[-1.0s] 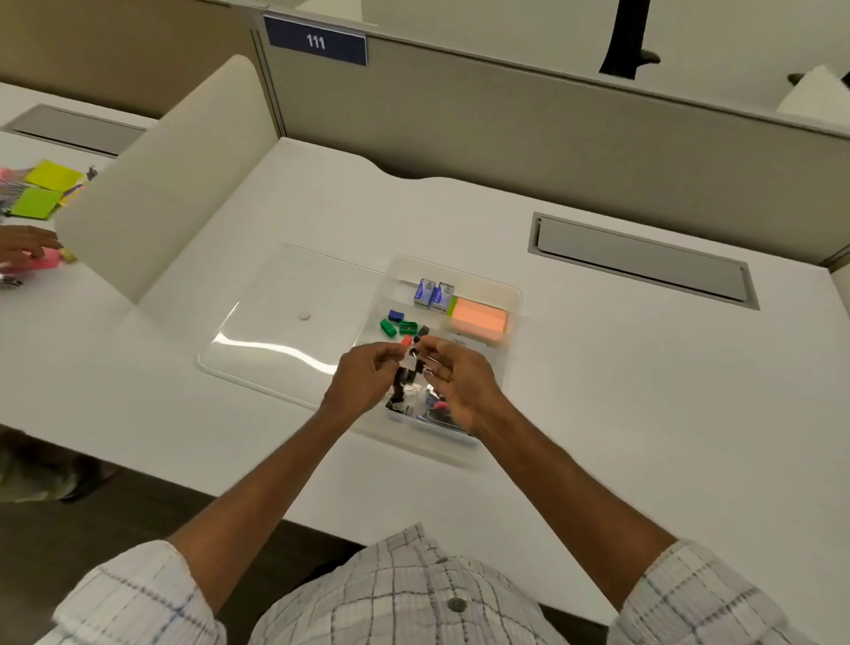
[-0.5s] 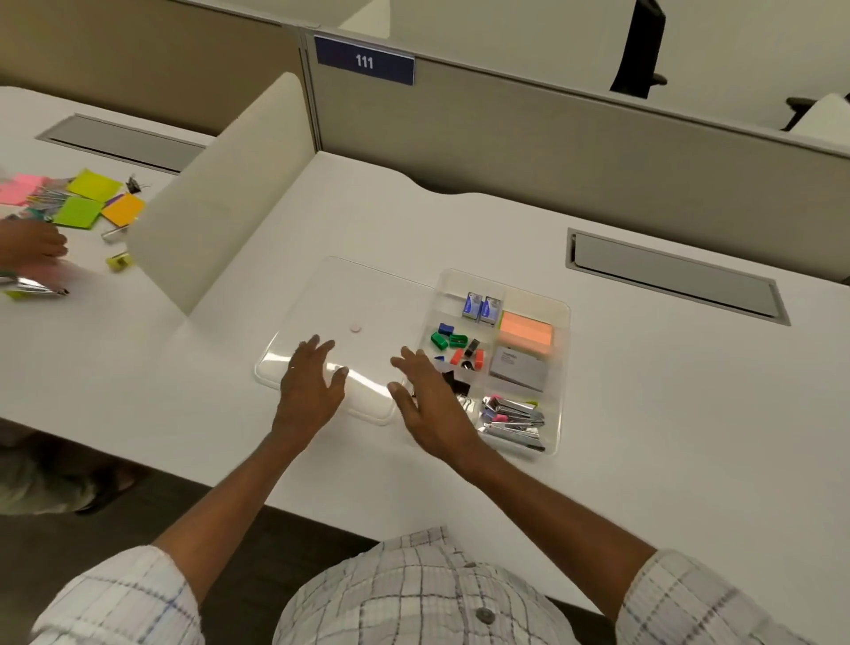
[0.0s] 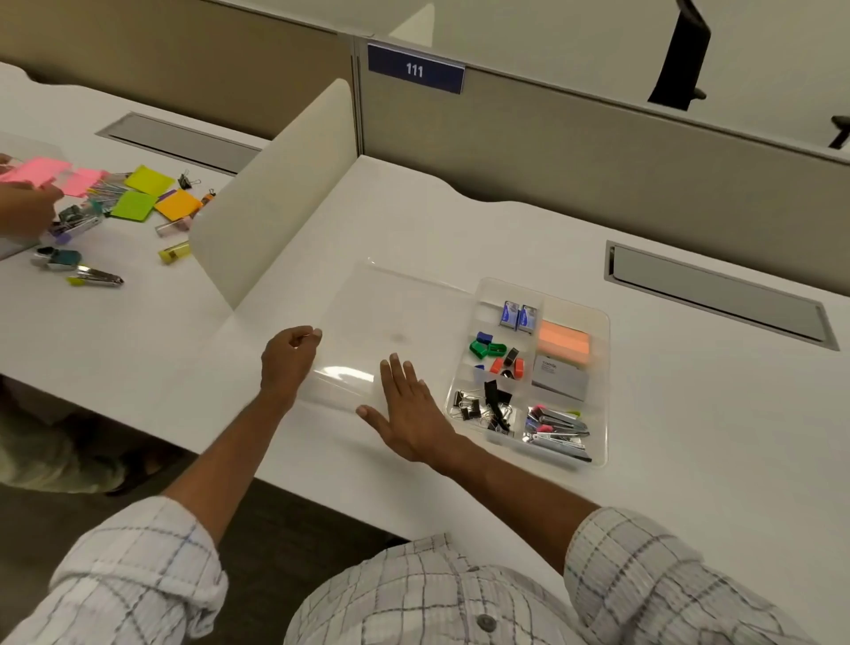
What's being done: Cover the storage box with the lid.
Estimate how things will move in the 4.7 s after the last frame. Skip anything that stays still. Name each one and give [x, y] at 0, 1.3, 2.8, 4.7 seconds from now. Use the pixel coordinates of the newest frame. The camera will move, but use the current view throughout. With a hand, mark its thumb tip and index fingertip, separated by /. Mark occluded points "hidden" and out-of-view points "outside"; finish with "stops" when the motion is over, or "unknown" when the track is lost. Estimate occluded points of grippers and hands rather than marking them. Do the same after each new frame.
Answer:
clear plastic lid: [396, 339] [518, 356] [536, 367] [550, 339]
left hand: [319, 330]/[312, 332] [503, 396]/[497, 352] [556, 366]/[540, 335] unknown
right hand: [363, 405]/[388, 362] [595, 415]/[598, 383] [564, 375]/[593, 354] unknown

